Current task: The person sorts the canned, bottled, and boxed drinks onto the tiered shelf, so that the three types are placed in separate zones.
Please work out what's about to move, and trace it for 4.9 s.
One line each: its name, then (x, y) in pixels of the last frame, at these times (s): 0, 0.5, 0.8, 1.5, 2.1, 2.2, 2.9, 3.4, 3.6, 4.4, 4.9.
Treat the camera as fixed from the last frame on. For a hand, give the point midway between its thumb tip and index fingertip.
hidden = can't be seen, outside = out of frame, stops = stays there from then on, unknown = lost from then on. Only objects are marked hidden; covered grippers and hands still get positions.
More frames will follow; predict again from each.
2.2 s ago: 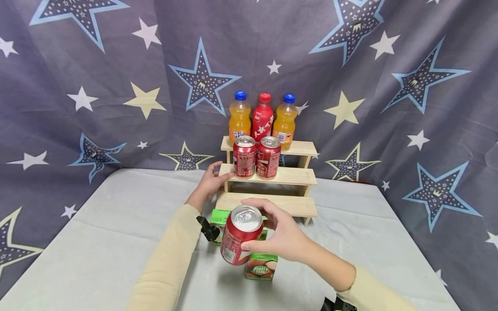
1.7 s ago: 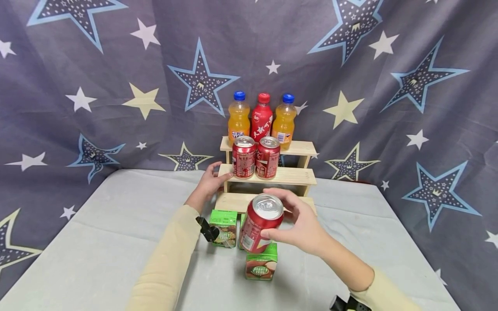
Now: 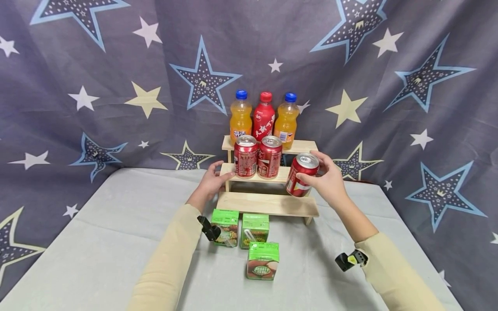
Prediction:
red soda can: (302, 175) (300, 167) (299, 163) (296, 158) stops
right hand: (298, 162) (297, 153) (295, 149) (292, 145) (295, 148) (297, 151) (301, 171) (294, 195) (290, 204) (275, 233) (265, 248)

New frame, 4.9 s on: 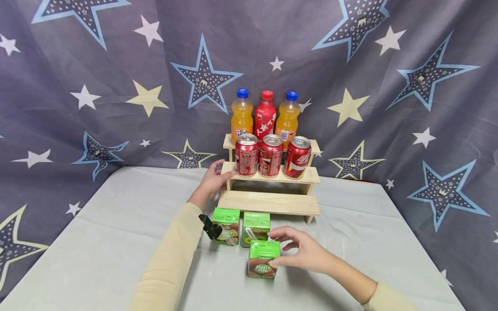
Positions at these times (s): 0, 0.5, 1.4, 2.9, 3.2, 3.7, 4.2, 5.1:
green and red juice box: (263, 259) (264, 259) (293, 241) (285, 201) (279, 198) (270, 194) (262, 192) (249, 190)
right hand: (265, 247) (261, 250) (292, 231) (285, 191) (279, 188) (270, 184) (261, 180) (249, 177)

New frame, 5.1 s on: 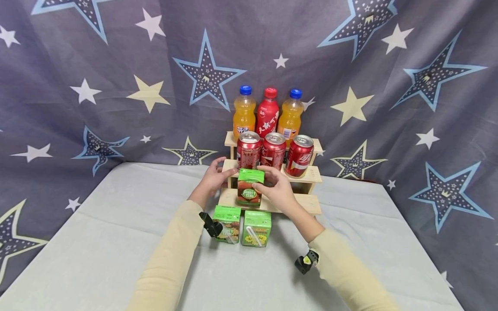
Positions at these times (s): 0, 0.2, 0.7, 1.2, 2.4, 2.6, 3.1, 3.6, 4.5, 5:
green and yellow juice box with straw: (256, 229) (256, 229) (256, 229) (256, 229) (256, 229) (256, 229) (257, 228) (256, 229) (266, 224) (274, 212)
right hand: (250, 175) (249, 176) (247, 174) (248, 174) (260, 216) (259, 219) (258, 220) (258, 219) (268, 214) (276, 203)

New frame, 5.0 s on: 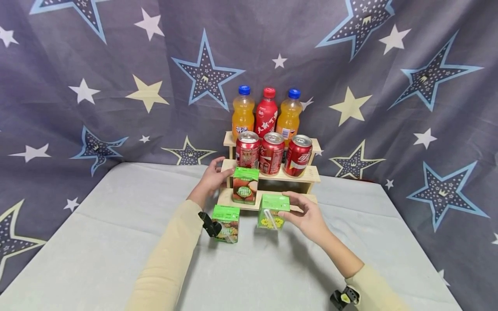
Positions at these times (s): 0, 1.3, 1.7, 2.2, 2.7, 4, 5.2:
green and yellow juice box with straw: (273, 212) (278, 190) (277, 188) stops
right hand: (275, 202) (280, 179) (279, 177) (277, 175) (279, 176) (257, 212) (227, 214)

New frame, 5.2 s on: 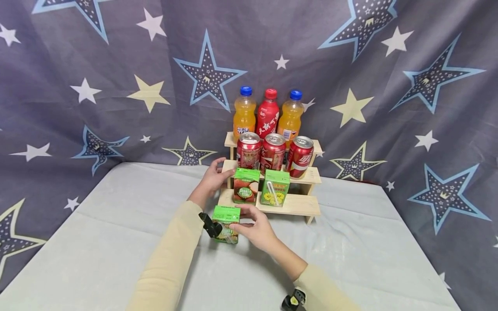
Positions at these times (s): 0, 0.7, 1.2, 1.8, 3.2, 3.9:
green juice box with pale fruit picture: (226, 225) (238, 223) (251, 221) (264, 221) (304, 204) (308, 194)
right hand: (228, 215) (240, 213) (254, 211) (266, 211) (307, 195) (312, 183)

